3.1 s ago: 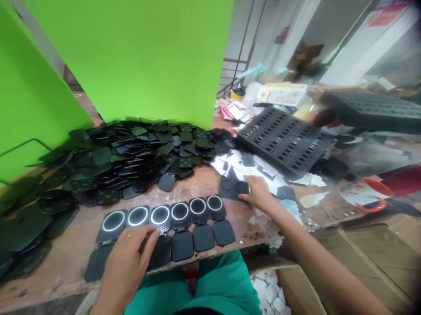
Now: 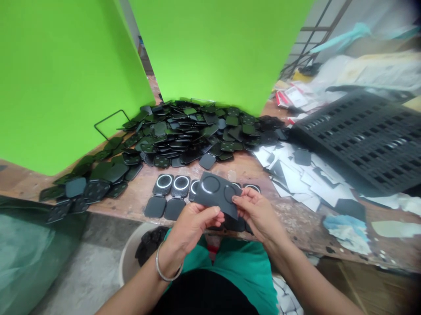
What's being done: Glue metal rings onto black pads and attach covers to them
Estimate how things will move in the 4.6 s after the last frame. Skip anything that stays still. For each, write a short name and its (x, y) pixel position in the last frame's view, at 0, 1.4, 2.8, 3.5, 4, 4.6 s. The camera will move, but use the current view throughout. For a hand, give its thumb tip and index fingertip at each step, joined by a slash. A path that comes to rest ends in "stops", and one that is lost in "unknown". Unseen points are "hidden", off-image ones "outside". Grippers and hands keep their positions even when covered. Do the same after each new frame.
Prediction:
black hinged pad with metal ring: (159, 196) (159, 196) (159, 196) (160, 195) (155, 206) (200, 232)
white-backed sheet of black covers: (218, 193) (231, 205) (290, 215) stops
black cover with embossed circle: hidden (222, 196) (239, 203) (199, 194) (195, 200) (216, 219)
left hand: (225, 208)/(221, 216) (236, 222)/(235, 230) (241, 209)/(239, 212) (165, 203)/(153, 185) (152, 203)/(159, 193) (204, 225)/(214, 212)
right hand: (232, 196)/(241, 197) (250, 211)/(248, 217) (252, 229)/(250, 211) (198, 189)/(202, 191) (192, 195)/(194, 192) (215, 213)/(216, 214)

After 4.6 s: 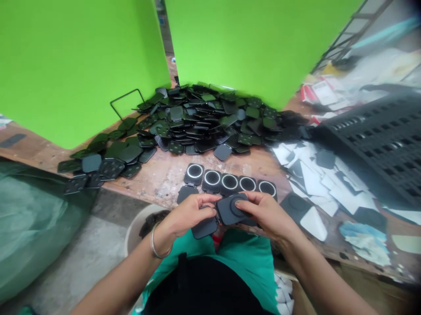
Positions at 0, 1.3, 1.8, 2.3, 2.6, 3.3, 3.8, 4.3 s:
black hinged pad with metal ring: (214, 220) (226, 222) (223, 223) (219, 217) (218, 215) (215, 214) (213, 218) (164, 177)
white-backed sheet of black covers: (304, 215) (304, 215) (304, 215) (304, 215) (304, 215) (304, 215) (304, 215) (299, 206)
black cover with embossed circle: (232, 209) (240, 211) (239, 212) (233, 206) (231, 202) (229, 202) (226, 207) (170, 167)
left hand: (220, 214)/(230, 203) (230, 217)/(239, 205) (231, 211)/(235, 206) (225, 206)/(226, 195) (223, 202)/(223, 192) (219, 203)/(221, 193) (219, 208)/(221, 202) (161, 169)/(159, 166)
right hand: (234, 204)/(232, 204) (244, 208)/(241, 208) (241, 208)/(238, 206) (247, 204)/(238, 199) (248, 197)/(254, 182) (242, 193)/(249, 187) (228, 187)/(233, 205) (297, 202)/(297, 201)

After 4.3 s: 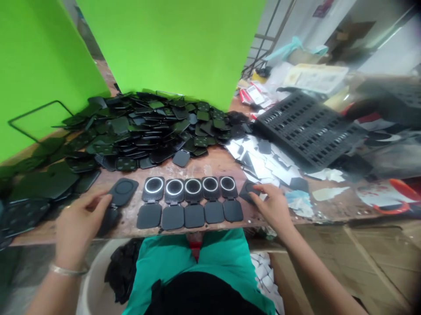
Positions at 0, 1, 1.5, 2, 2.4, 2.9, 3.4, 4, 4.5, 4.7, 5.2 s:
black hinged pad with metal ring: (151, 202) (151, 202) (151, 202) (151, 202) (151, 202) (151, 202) (151, 202) (151, 202) (151, 206) (152, 204) (156, 215)
white-backed sheet of black covers: (254, 193) (243, 207) (233, 212) (236, 233) (238, 230) (275, 268) (293, 291) hidden hidden hidden hidden
black cover with embossed circle: hidden (235, 194) (227, 197) (235, 218) (245, 202) (289, 277) (296, 287) (182, 205) (179, 191) (181, 193) (198, 204)
left hand: (108, 197)/(105, 194) (236, 212)/(226, 211) (230, 213)/(222, 216) (229, 221)/(225, 221) (225, 229)/(224, 230) (255, 253)/(254, 242) (256, 252)/(254, 276) (166, 212)/(182, 216) (159, 217)/(135, 187) (156, 217)/(135, 189) (153, 215)/(162, 208)
right hand: (250, 191)/(251, 190) (251, 195)/(254, 199) (239, 202)/(243, 197) (231, 217)/(227, 220) (254, 192)/(253, 195) (283, 255)/(280, 256) (292, 265)/(301, 272) (200, 205)/(205, 189) (181, 185)/(189, 190) (182, 188)/(192, 193) (200, 196)/(207, 200)

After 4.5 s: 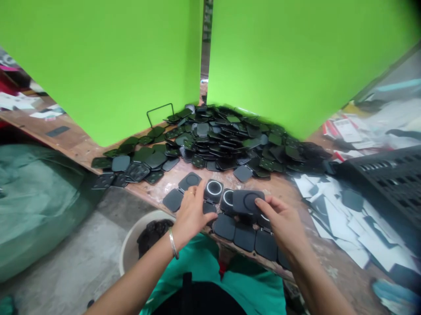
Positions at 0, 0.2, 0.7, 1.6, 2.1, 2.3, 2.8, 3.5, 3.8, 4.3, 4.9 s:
black hinged pad with metal ring: (210, 201) (210, 200) (219, 213) (252, 256) (250, 255) (250, 255) (248, 253) (245, 251) (244, 253) (185, 191) (177, 185)
black cover with embossed circle: (248, 202) (248, 205) (266, 224) (272, 248) (270, 247) (270, 246) (268, 244) (261, 241) (259, 242) (193, 181) (186, 176)
left hand: (214, 214)/(205, 180) (211, 213)/(202, 181) (220, 212)/(225, 209) (256, 252)/(266, 249) (262, 246)/(262, 247) (261, 245)/(261, 243) (261, 245)/(262, 243) (255, 242)/(259, 241) (255, 243)/(255, 242) (187, 184)/(183, 175) (237, 217)/(240, 208)
right hand: (255, 198)/(256, 206) (254, 201)/(258, 210) (275, 219)/(276, 226) (282, 241)/(289, 251) (280, 240)/(288, 251) (279, 240)/(286, 251) (278, 239)/(282, 252) (268, 234)/(282, 241) (264, 223)/(262, 232) (264, 219)/(258, 228) (307, 227)/(302, 228)

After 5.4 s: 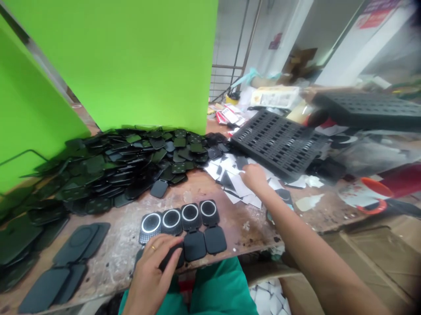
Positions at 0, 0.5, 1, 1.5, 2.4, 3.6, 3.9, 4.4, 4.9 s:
white-backed sheet of black covers: hidden hidden hidden (228, 189) (192, 201) (151, 276) (146, 281) (154, 277) (175, 270)
left hand: (178, 250)/(183, 239) (170, 252)/(174, 243) (156, 248)/(158, 238) (136, 250)/(141, 240) (166, 251)/(164, 226) (142, 255)/(151, 266) (141, 256)/(144, 275) (153, 253)/(152, 276) (175, 246)/(175, 266)
right hand: (242, 172)/(243, 174) (234, 166)/(244, 161) (236, 170)/(236, 172) (234, 193)/(234, 196) (208, 205)/(210, 204) (154, 260)/(151, 265) (155, 263)/(137, 266) (164, 263)/(148, 267) (185, 257)/(172, 256)

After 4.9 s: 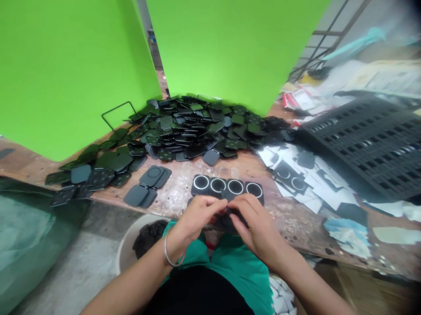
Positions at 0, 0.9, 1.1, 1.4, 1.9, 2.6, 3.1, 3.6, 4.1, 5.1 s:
white-backed sheet of black covers: (226, 219) (263, 203) (262, 205) (257, 225) (253, 225) (237, 227) (229, 236) (229, 239) (248, 207) (314, 209)
black cover with embossed circle: hidden hidden hidden hidden hidden hidden hidden hidden (320, 184) (247, 210)
left hand: (232, 201)/(225, 216) (257, 219)/(246, 218) (252, 218)/(244, 213) (247, 218)/(233, 225) (243, 223)/(232, 223) (228, 217)/(225, 223) (228, 221)/(225, 225) (228, 224)/(226, 228) (240, 208)/(234, 212) (240, 199)/(245, 213)
right hand: (236, 213)/(226, 208) (271, 197)/(277, 204) (267, 202)/(277, 210) (259, 208)/(270, 197) (252, 209)/(255, 201) (240, 213)/(245, 197) (230, 217)/(225, 224) (230, 216)/(230, 227) (341, 187)/(341, 192) (253, 207)/(255, 205)

